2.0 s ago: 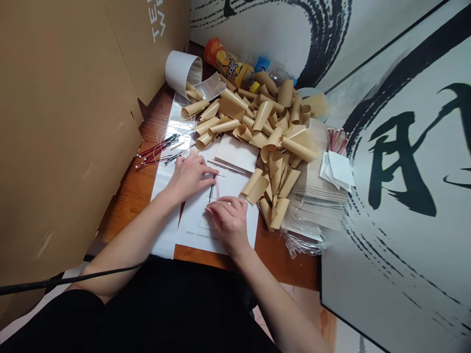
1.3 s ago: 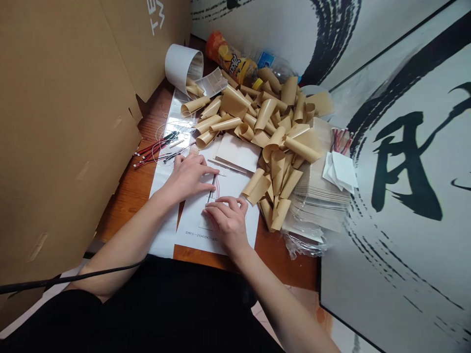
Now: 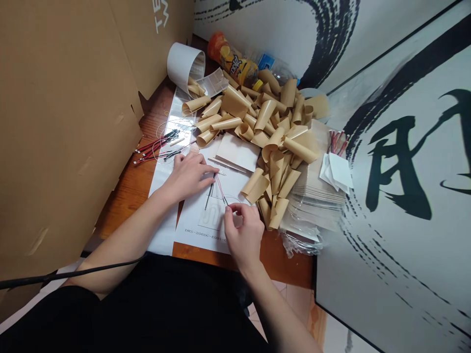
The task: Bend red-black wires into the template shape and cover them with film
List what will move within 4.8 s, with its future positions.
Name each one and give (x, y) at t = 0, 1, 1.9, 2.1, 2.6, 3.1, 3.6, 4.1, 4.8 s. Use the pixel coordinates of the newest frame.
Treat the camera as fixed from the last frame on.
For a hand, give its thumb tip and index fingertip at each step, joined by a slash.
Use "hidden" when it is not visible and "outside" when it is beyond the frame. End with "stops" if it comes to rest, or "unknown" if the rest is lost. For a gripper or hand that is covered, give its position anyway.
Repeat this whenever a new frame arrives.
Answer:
left hand: (214, 181)/(218, 172) (221, 179)/(219, 173) (230, 189)/(218, 173) (230, 187)/(219, 174) (228, 192)/(218, 172) (228, 182)/(219, 173) (226, 179)/(220, 174) (226, 178)/(220, 176) (226, 173)/(220, 178)
right hand: (231, 208)/(227, 212) (235, 200)/(230, 209) (240, 193)/(234, 203) (243, 193)/(236, 203) (241, 188)/(238, 196) (238, 187)/(238, 192) (240, 191)/(240, 198) (219, 202)/(224, 195) (241, 188)/(242, 194)

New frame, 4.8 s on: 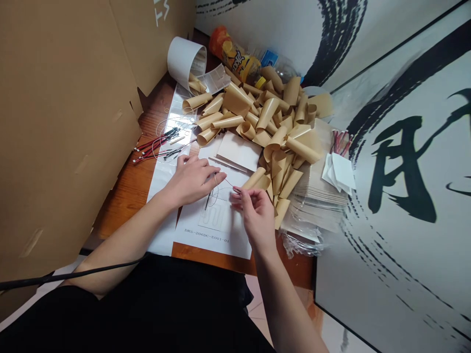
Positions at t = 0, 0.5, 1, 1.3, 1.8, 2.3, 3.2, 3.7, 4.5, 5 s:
left hand: (227, 173)/(221, 178) (227, 173)/(222, 177) (227, 173)/(220, 177) (213, 181)/(220, 173) (219, 173)/(220, 172) (218, 178)/(219, 172) (215, 198)/(220, 172) (215, 198)/(219, 173) (212, 204)/(220, 172) (212, 205)/(220, 173)
right hand: (243, 188)/(243, 194) (233, 183)/(241, 183) (206, 208)/(207, 204) (233, 205)/(227, 210) (232, 212)/(227, 203) (210, 221)/(204, 219) (207, 220)/(202, 220) (206, 224)/(202, 222) (207, 231)/(201, 228) (210, 230)/(202, 227)

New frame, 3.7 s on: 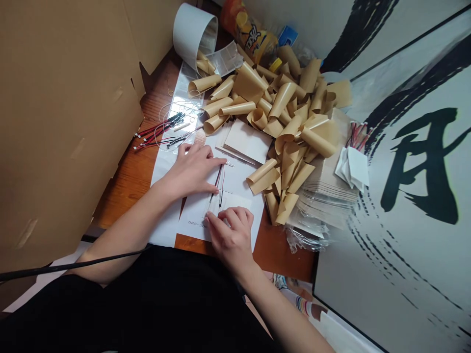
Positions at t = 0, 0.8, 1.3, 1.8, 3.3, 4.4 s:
left hand: (219, 189)/(225, 163) (216, 196)/(226, 162) (216, 197)/(225, 163) (215, 202)/(224, 162) (213, 204)/(225, 162) (222, 186)/(224, 162)
right hand: (210, 217)/(206, 214) (211, 223)/(204, 220) (214, 222)/(206, 219) (215, 222)/(207, 218) (215, 213)/(214, 216) (228, 200)/(230, 207)

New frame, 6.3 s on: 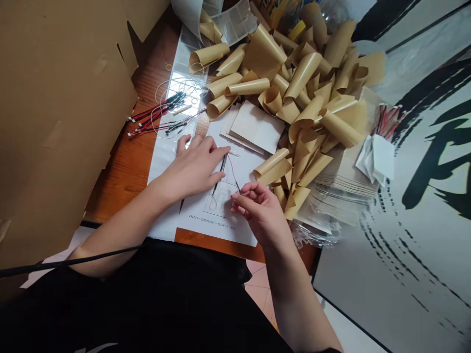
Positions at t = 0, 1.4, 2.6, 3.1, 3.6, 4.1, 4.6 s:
red-black wire assembly with thin white loop: (230, 178) (232, 180) (234, 178) (226, 181) (221, 181) stops
right hand: (232, 195)/(243, 192) (256, 186)/(256, 185) (249, 195)/(247, 197) (236, 201)/(228, 196) (224, 202)/(215, 198) stops

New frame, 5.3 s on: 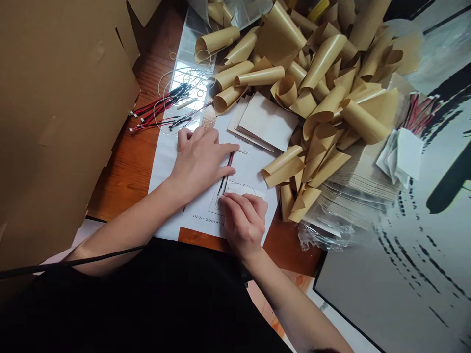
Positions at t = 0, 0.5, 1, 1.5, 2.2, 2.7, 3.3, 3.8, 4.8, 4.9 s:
left hand: (234, 167)/(237, 150) (234, 166)/(237, 149) (234, 165)/(237, 150) (229, 159)/(238, 148) (228, 159)/(237, 148) (226, 158)/(237, 148) (227, 169)/(237, 147) (228, 190)/(237, 146) stops
right hand: (229, 202)/(219, 196) (229, 201)/(219, 196) (223, 210)/(217, 199) (237, 189)/(227, 181) (233, 189)/(229, 190) (230, 196)/(223, 190) (252, 190)/(245, 179) (250, 186)/(247, 190) (253, 182)/(248, 184) (252, 182)/(244, 182)

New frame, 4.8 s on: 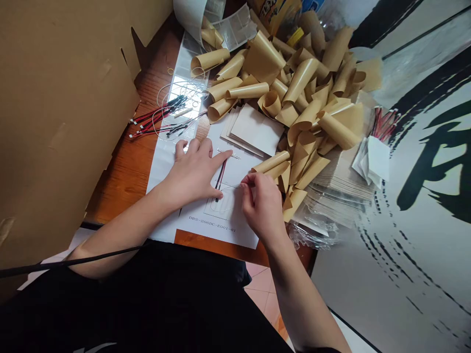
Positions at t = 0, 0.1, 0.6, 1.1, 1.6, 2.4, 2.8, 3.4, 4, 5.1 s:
left hand: (222, 193)/(230, 153) (222, 191)/(230, 152) (221, 186)/(230, 153) (222, 188)/(230, 153) (224, 184)/(229, 153) (224, 185)/(230, 152) (225, 185)/(230, 152) (226, 185)/(230, 152) (227, 187)/(229, 153) (230, 188)/(229, 153)
right hand: (245, 184)/(241, 187) (244, 185)/(237, 185) (238, 193)/(230, 195) (230, 197)/(226, 196) (232, 197)/(227, 196) (236, 196)/(226, 195) (237, 197)/(226, 196) (238, 202)/(227, 194) (241, 200)/(232, 198) (252, 203)/(235, 196)

